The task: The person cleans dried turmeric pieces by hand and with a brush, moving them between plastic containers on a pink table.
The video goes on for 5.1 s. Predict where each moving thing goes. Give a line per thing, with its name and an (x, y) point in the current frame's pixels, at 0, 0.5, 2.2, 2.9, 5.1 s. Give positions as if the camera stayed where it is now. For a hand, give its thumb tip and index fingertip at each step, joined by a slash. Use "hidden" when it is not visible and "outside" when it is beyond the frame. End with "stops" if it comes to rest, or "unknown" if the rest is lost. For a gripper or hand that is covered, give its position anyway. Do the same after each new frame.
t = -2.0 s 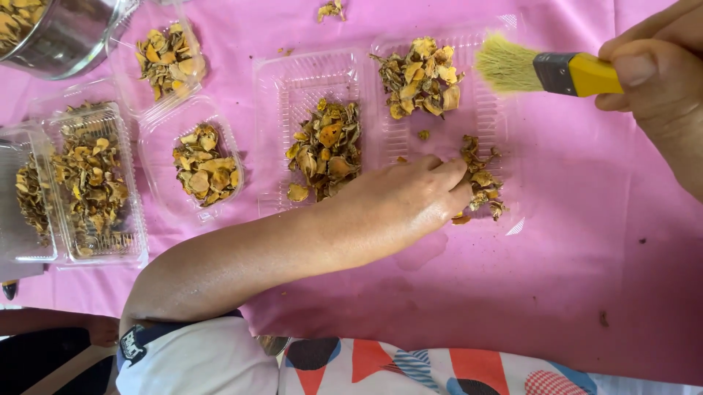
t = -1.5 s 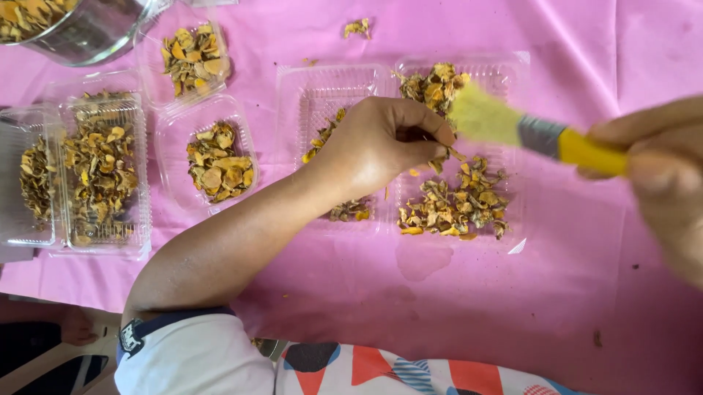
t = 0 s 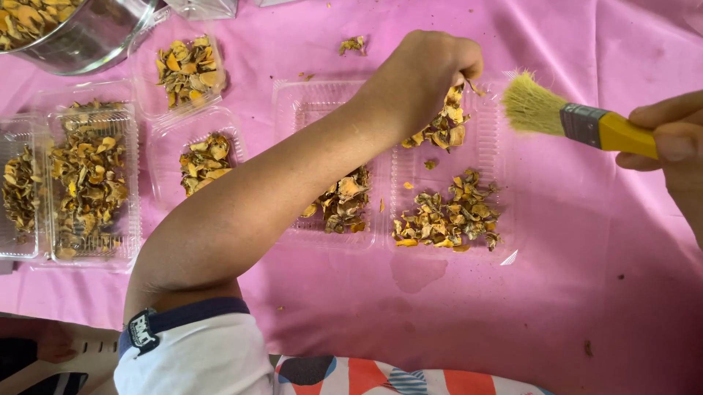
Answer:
yellow-handled paintbrush: (600, 129) (614, 122) hidden hidden hidden
bunch of dried turmeric slices: hidden hidden (437, 182) (431, 168) hidden
left hand: (426, 85)/(449, 94) (452, 190)/(475, 191) (435, 197)/(446, 170) (424, 177)/(434, 156) (449, 209)/(470, 195)
right hand: (660, 142)/(657, 129) (636, 165)/(637, 142) unknown

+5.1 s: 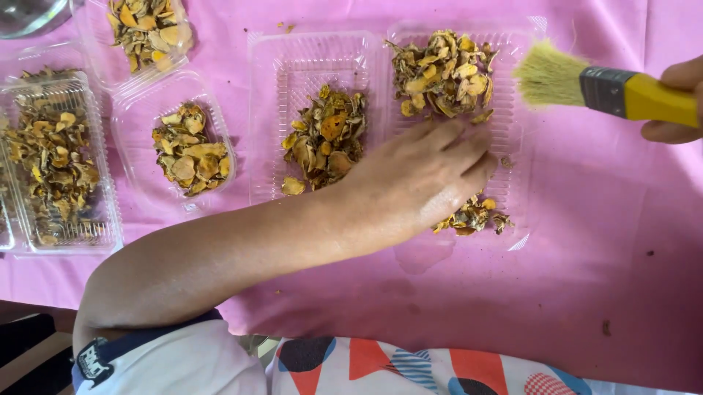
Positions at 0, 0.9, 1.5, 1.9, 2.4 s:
yellow-handled paintbrush: hidden (568, 125) (576, 120) (593, 153) (544, 166)
left hand: (458, 176)/(484, 158) (419, 229)/(440, 221) (409, 208)/(409, 230) (429, 171)/(448, 151) (440, 162)/(443, 147)

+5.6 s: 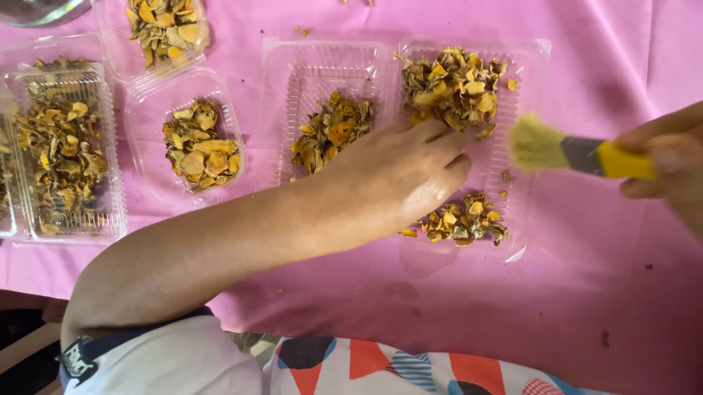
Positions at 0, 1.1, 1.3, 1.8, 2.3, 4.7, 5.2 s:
yellow-handled paintbrush: hidden (561, 175) (560, 171) (564, 177) (563, 176) (599, 196) (561, 219)
left hand: (433, 165)/(451, 167) (447, 228)/(458, 237) (452, 233)/(470, 234) (431, 223)/(437, 237) (435, 220)/(461, 226) (446, 174)/(463, 144) (441, 182)/(467, 151)

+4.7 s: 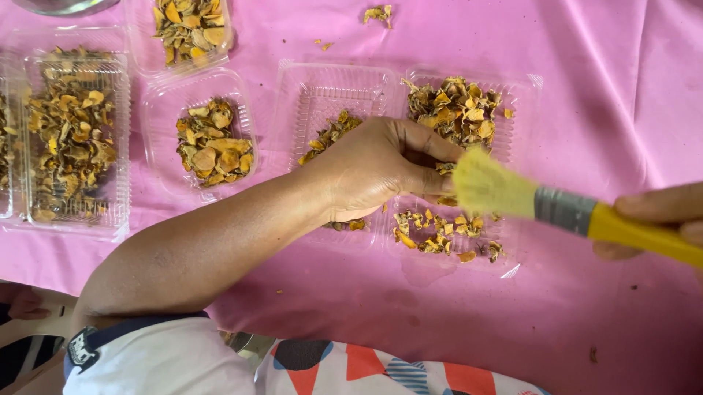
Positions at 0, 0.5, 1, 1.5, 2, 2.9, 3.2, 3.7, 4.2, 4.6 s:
yellow-handled paintbrush: (591, 219) (556, 240) (573, 211) (591, 180) (565, 196) (558, 195) (554, 195) (554, 198) (558, 199) (560, 202)
bunch of dried turmeric slices: (447, 176) (458, 179) (461, 88) hidden hidden hidden hidden hidden hidden hidden
left hand: (452, 189)/(470, 162) (449, 196)/(474, 169) (461, 102)/(486, 79) (443, 93)/(443, 125) (441, 219)/(483, 197) (477, 239)/(503, 219) (460, 229)/(471, 225) (465, 236)/(480, 233) (467, 257)/(482, 252) (427, 245)/(439, 242)
right hand: (685, 253)/(615, 218) (648, 242)/(598, 234) unknown

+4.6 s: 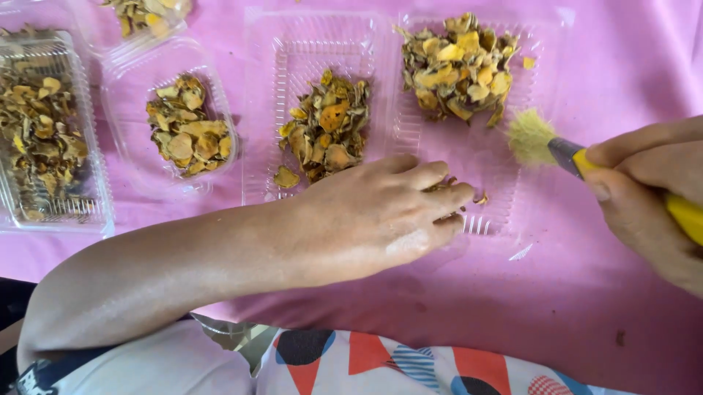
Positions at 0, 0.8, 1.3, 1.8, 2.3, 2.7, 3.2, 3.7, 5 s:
yellow-handled paintbrush: (584, 165) (641, 161) (599, 167) (588, 189) (642, 155) (616, 157) (576, 156) (573, 158) (652, 160)
bunch of dried turmeric slices: hidden (452, 177) (451, 134) (446, 97) hidden hidden hidden hidden hidden
left hand: (426, 225)/(440, 220) (449, 183)/(473, 167) (446, 148)/(453, 124) (438, 114)/(444, 82) (389, 44)/(421, 69) (387, 51)/(428, 67) (436, 195)/(461, 178) (425, 220)/(427, 227) (451, 166)/(461, 134)
right hand: (604, 168)/(599, 187) outside/(669, 150) outside/(650, 146) outside/(635, 184) outside/(698, 135) outside/(666, 138) (595, 158)/(590, 187) (595, 158)/(588, 171) outside/(657, 149)

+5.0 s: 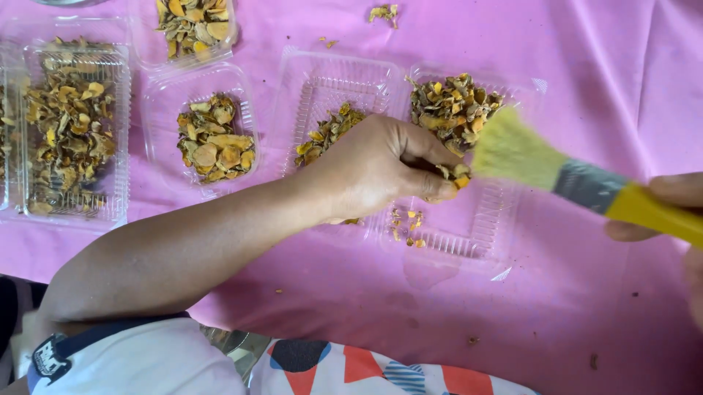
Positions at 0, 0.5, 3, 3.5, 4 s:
yellow-handled paintbrush: (613, 197) (545, 223) hidden hidden (655, 227)
left hand: (453, 192)/(462, 167) (452, 174)/(461, 154) (455, 284)/(471, 286) (445, 350)/(443, 355) (457, 195)/(461, 202)
right hand: outside/(617, 191) (623, 217)/(567, 212) unknown

